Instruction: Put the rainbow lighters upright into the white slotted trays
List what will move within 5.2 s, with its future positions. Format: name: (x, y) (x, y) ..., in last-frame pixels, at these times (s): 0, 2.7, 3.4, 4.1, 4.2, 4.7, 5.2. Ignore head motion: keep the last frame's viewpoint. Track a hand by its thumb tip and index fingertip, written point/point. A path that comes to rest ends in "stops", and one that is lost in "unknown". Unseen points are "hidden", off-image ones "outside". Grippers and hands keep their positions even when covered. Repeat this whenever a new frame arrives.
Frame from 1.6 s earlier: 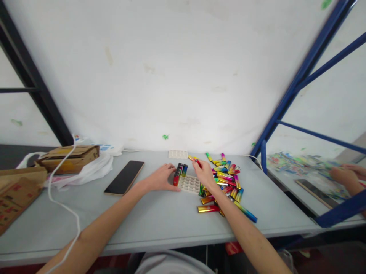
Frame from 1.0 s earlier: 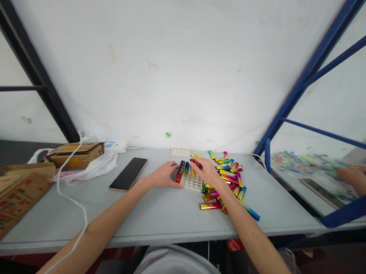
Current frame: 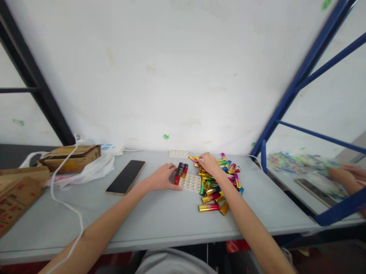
red and gold lighter: (199, 161) hidden (186, 174) stops

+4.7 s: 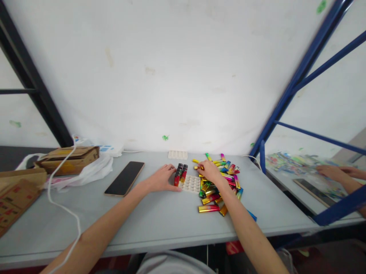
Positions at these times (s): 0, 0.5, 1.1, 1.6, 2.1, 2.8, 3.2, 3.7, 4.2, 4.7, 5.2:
magenta and gold lighter: hidden (200, 167) (203, 154) (202, 159) (201, 162) (199, 165) (193, 168) (184, 178) stops
right hand: (198, 169)/(197, 168) (199, 168)/(197, 165) (204, 153)/(208, 155) (197, 158)/(197, 158) unknown

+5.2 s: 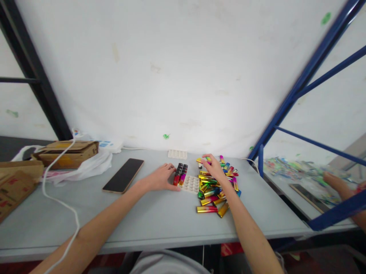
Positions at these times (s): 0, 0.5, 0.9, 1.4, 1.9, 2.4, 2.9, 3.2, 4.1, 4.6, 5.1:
magenta and gold lighter: (202, 160) (201, 163) (199, 165) (200, 165) (193, 170) (184, 177) (184, 177) (181, 178) stops
green and gold lighter: (209, 158) (209, 158) (209, 158) (209, 158) (209, 158) (209, 158) (209, 158) (208, 157) (206, 156) (203, 151) (199, 163)
right hand: (201, 160)/(202, 159) (200, 155)/(198, 163) (198, 154)/(199, 169) (197, 157)/(199, 170) (191, 162)/(189, 164) (182, 178)/(186, 175) (180, 181)/(188, 182) (201, 160)/(200, 159) (202, 152)/(204, 148) (199, 153)/(200, 152) (197, 157)/(198, 170)

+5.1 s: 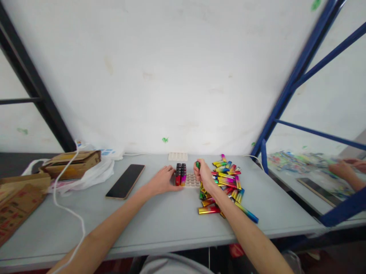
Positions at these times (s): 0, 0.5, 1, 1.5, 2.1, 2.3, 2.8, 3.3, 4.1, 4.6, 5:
green and gold lighter: (198, 164) (197, 167) (191, 168) (188, 171) (187, 173) (187, 173) (187, 173) (187, 173) (187, 173) (187, 173) hidden
silver and gold lighter: (200, 163) (200, 163) (200, 163) (200, 163) (200, 163) (200, 163) (199, 159) (196, 161) (197, 167) (198, 165) (187, 174)
right hand: (196, 158)/(198, 171) (196, 161)/(197, 172) (190, 161)/(186, 163) (187, 170)/(187, 166) (203, 162)/(201, 161) (201, 165)/(201, 163) (201, 158)/(202, 155) (197, 157)/(196, 161) (193, 165)/(200, 175) (193, 164)/(193, 167) (186, 171)/(186, 170)

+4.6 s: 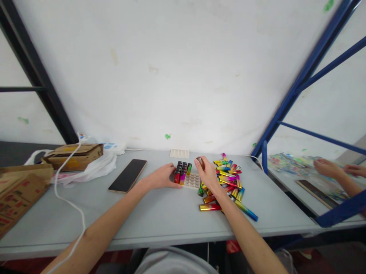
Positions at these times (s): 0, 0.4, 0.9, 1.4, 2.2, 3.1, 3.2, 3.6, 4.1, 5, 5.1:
silver and gold lighter: (201, 162) (190, 171) stops
right hand: (196, 161)/(195, 165) (189, 168)/(188, 167) (189, 169)/(188, 166) (190, 169)/(188, 165) (191, 170)/(187, 166) (189, 170)/(184, 164) (189, 169)/(185, 164) (208, 158)/(205, 158) (214, 176)/(212, 174) (214, 162)/(214, 162) (213, 157)/(214, 156)

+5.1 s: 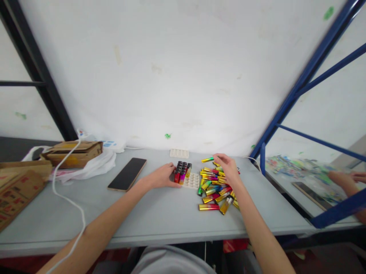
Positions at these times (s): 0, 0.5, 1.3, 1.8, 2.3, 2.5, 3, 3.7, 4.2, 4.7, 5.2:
green and gold lighter: (208, 160) (206, 159) (201, 165) (198, 165) (188, 173) stops
silver and gold lighter: hidden hidden (218, 163) (218, 163) (218, 163) (218, 163) (216, 161) (214, 159) (208, 152) (205, 157) (204, 162)
right hand: (213, 157)/(213, 157) (204, 153)/(203, 157) (200, 158)/(201, 170) (199, 157)/(193, 160) (188, 170)/(189, 167) (188, 172)/(189, 169) (216, 160)/(214, 157) (215, 161)/(214, 162) (210, 146)/(209, 152) (202, 153)/(201, 162) (200, 159)/(203, 168)

